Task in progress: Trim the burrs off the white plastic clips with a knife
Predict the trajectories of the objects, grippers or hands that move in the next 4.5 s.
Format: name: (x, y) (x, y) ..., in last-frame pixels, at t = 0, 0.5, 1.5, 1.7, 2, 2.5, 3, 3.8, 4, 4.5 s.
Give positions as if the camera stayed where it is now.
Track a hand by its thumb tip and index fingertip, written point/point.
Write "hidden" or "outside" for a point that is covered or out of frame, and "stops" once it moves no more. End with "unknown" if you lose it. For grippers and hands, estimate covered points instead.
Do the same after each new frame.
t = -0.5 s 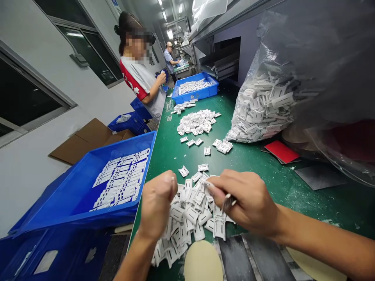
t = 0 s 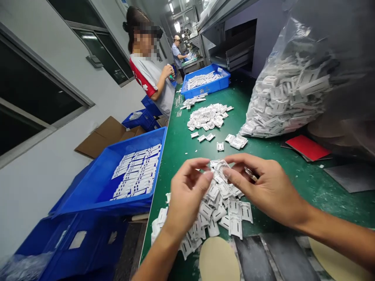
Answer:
small metal knife: (251, 175) (231, 177) (228, 186) (228, 188) (229, 187) (237, 183) (226, 185) (226, 190) (226, 194) (233, 174)
white plastic clip: (218, 168) (211, 178) (214, 181) (215, 181) (212, 180) (212, 176) (215, 181) (218, 184) (219, 185) (208, 173)
left hand: (207, 170)/(207, 170) (212, 171)/(212, 168) (217, 174)/(218, 173) (217, 173)/(217, 172) (214, 173)/(214, 171) (210, 170)/(214, 163) (215, 173)/(219, 171) (216, 174)/(221, 177) (217, 174)/(221, 178) (203, 168)/(209, 174)
right hand: (224, 174)/(219, 168) (219, 194)/(225, 176) (218, 192)/(239, 189) (217, 195)/(239, 190) (217, 196)/(237, 188) (224, 185)/(221, 188) (217, 199)/(231, 184) (218, 201)/(235, 189) (217, 201)/(235, 190) (224, 179)/(238, 178)

